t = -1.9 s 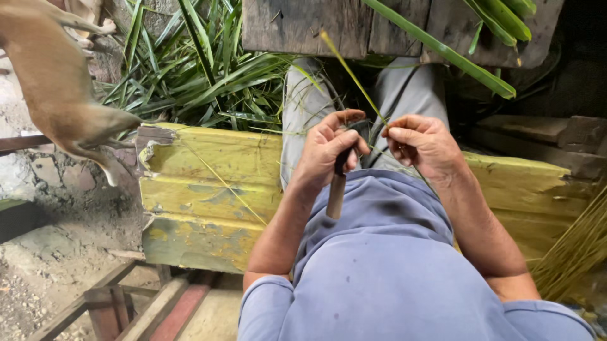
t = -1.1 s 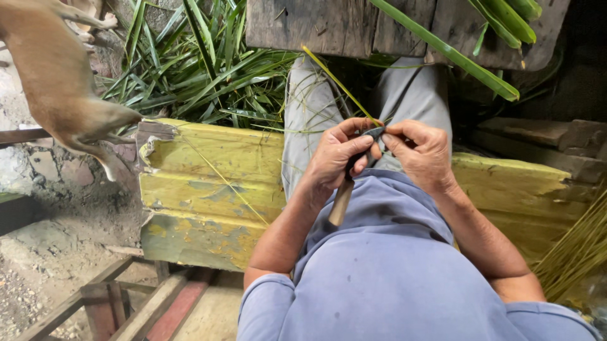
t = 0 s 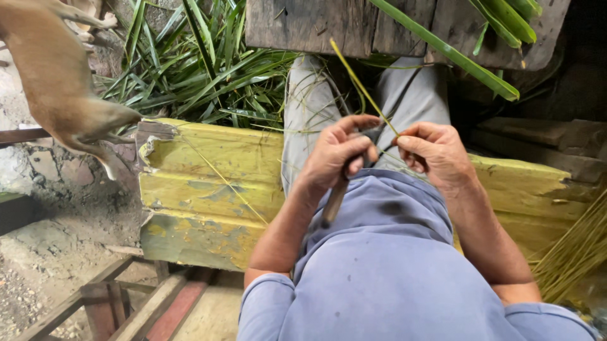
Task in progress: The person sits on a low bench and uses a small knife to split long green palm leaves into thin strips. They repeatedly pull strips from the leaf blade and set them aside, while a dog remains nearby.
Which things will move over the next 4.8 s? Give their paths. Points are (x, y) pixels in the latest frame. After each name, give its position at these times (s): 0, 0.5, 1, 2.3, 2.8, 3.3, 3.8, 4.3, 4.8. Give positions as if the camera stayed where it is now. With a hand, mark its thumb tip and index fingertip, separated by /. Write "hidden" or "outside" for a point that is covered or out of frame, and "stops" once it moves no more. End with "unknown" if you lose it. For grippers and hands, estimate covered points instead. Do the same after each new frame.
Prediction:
small knife with wooden handle: (342, 180) (333, 158) (320, 145) (356, 178) (330, 155) (296, 138) (353, 172) (339, 120) (328, 158)
thin yellow-green palm strip: (389, 125) (378, 136) (375, 140) (384, 126) (380, 135) (400, 129) (386, 129) (386, 139) (468, 104)
left hand: (370, 141)/(375, 119) (344, 114)/(346, 100) (316, 98)/(312, 86) (380, 140)/(385, 127) (339, 111)/(342, 93) (288, 91)/(276, 72) (374, 132)/(377, 116) (342, 116)/(348, 104) (341, 120)/(345, 106)
right hand: (400, 140)/(400, 138) (400, 160)/(399, 155) (396, 158)/(396, 155) (391, 139)/(396, 133) (399, 158)/(400, 152) (416, 152)/(417, 147) (403, 153)/(404, 148) (409, 151)/(406, 146) (395, 159)/(391, 156)

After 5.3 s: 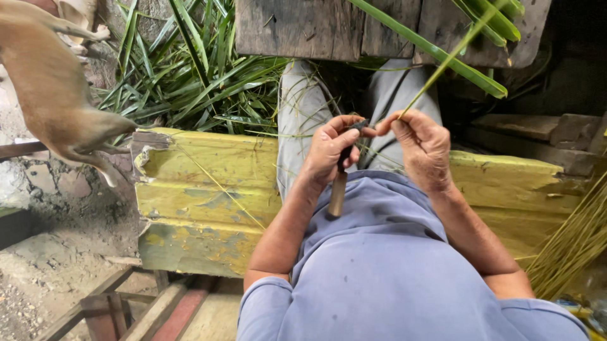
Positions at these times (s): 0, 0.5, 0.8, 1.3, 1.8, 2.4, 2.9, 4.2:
small knife with wooden handle: (341, 170) (349, 174) (349, 176) (343, 171) (291, 132) (351, 176) (327, 153) (351, 168)
thin yellow-green palm strip: (438, 72) (339, 69) (332, 70) (331, 75) (313, 96) (336, 74) (330, 84) (332, 75)
left hand: (358, 131)/(362, 120) (369, 136)/(374, 118) (370, 138)/(375, 122) (365, 132)/(368, 116) (284, 85)/(279, 69) (375, 142)/(379, 126) (340, 110)/(341, 95) (367, 128)/(367, 115)
right hand: (392, 119)/(383, 122) (384, 132)/(385, 127) (385, 137)/(384, 132) (389, 145)/(387, 140) (414, 165)/(413, 162) (397, 147)/(393, 145) (403, 161)/(401, 158) (397, 148)/(394, 142)

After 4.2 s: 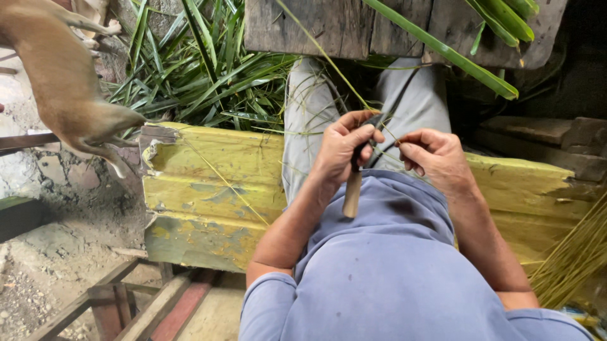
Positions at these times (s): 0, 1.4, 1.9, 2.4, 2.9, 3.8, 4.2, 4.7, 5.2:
small knife with wooden handle: (356, 167) (340, 165) (347, 164) (332, 148) (306, 142) (312, 145) (323, 153) (338, 160) (353, 167)
thin yellow-green palm strip: (340, 73) (339, 87) (354, 101) (336, 94) (369, 95) (346, 113) (360, 116) (374, 72) (351, 76)
left hand: (373, 127)/(373, 114) (362, 129)/(366, 115) (361, 123)/(363, 106) (332, 104)/(333, 88) (306, 97)/(298, 87) (317, 96)/(315, 76) (334, 110)/(329, 104) (330, 123)/(305, 96) (373, 131)/(378, 115)
right hand: (403, 147)/(400, 141) (398, 147)/(398, 141) (396, 139)/(401, 115) (398, 154)/(396, 150) (425, 151)/(422, 150) (414, 174)/(408, 173) (413, 162)/(410, 159) (423, 149)/(422, 144) (407, 153)/(403, 148)

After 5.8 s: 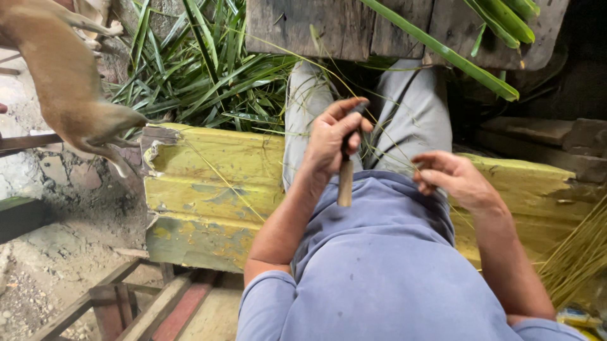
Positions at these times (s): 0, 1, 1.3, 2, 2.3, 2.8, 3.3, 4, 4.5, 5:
small knife with wooden handle: (346, 156) (336, 156) (334, 152) (270, 120) (294, 139) (337, 172) (335, 159) (246, 127) (353, 169) (316, 141)
thin yellow-green palm strip: (346, 87) (368, 118) (363, 118) (353, 120) (377, 106) (381, 116) (375, 136) (385, 107) (385, 150) (368, 135)
left hand: (360, 115)/(364, 102) (356, 120)/(361, 105) (345, 112)/(348, 99) (250, 70)/(253, 56) (238, 93)/(213, 70) (359, 133)/(363, 115) (342, 117)/(347, 106) (220, 87)/(219, 76) (371, 130)/(374, 116) (314, 98)/(315, 84)
right hand: (422, 175)/(413, 161) (403, 148)/(401, 145) (402, 157)/(399, 154) (434, 172)/(431, 173) (446, 157)/(444, 158) (414, 155)/(413, 150) (411, 162)/(405, 162) (448, 165)/(444, 163) (416, 162)/(412, 159) (422, 180)/(417, 184)

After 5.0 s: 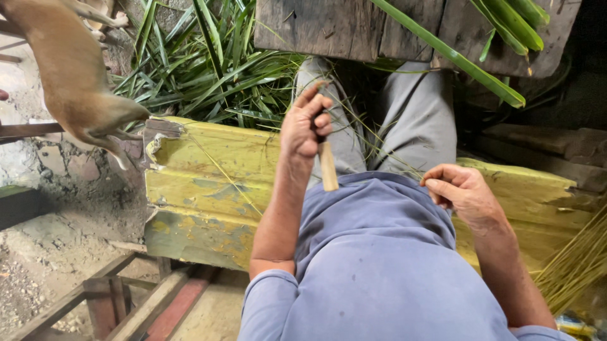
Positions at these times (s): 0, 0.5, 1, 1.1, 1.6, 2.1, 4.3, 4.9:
small knife with wooden handle: (322, 140) (252, 124) (326, 143) (298, 135) (181, 170) (152, 166) (326, 146) (339, 132)
thin yellow-green palm strip: (375, 135) (395, 106) (369, 118) (373, 122) hidden hidden hidden hidden
long green palm leaf: (518, 24) (518, 24) (518, 24) (518, 24) (518, 24) hidden outside (446, 57)
left hand: (323, 97)/(324, 83) (225, 83)/(224, 71) (340, 100)/(336, 81) (301, 88)/(292, 69) (137, 136)/(131, 117) (99, 132)/(91, 122) (333, 110)/(343, 98) (345, 90)/(348, 80)
right hand: (427, 183)/(422, 186) (463, 178)/(459, 178) (404, 144)/(401, 142) (416, 143)/(412, 143) outside outside outside (527, 149)/(530, 111)

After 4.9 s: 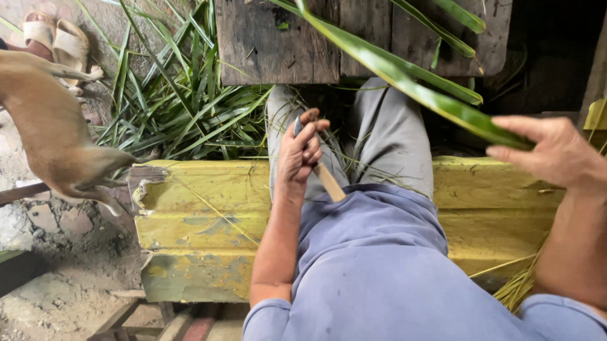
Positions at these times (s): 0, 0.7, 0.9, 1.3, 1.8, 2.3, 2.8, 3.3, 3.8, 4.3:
small knife with wooden handle: (316, 164) (279, 140) (284, 155) (323, 179) (343, 178) (340, 165) (345, 179) (344, 180) (329, 169) (342, 176)
long green palm leaf: (403, 81) (321, 114) (382, 81) (348, 80) (332, 86) (327, 98) (329, 96) (333, 99) (273, 106) (308, 126)
left hand: (315, 124)/(316, 114) (257, 93)/(263, 87) (261, 106)/(274, 107) (314, 141)/(317, 141) (348, 141)/(351, 133) (346, 129)/(349, 120) (356, 143)/(358, 129) (356, 144)/(360, 129) (337, 133)/(334, 124) (345, 136)/(336, 131)
right hand: (495, 157)/(490, 120) (472, 172)/(469, 160) (422, 139)/(417, 142) (409, 130)/(403, 126) (376, 132)/(370, 130) (363, 139)/(361, 137) (370, 135)/(368, 136) (370, 136)/(366, 136) (387, 160)/(379, 161) (389, 156)/(382, 138)

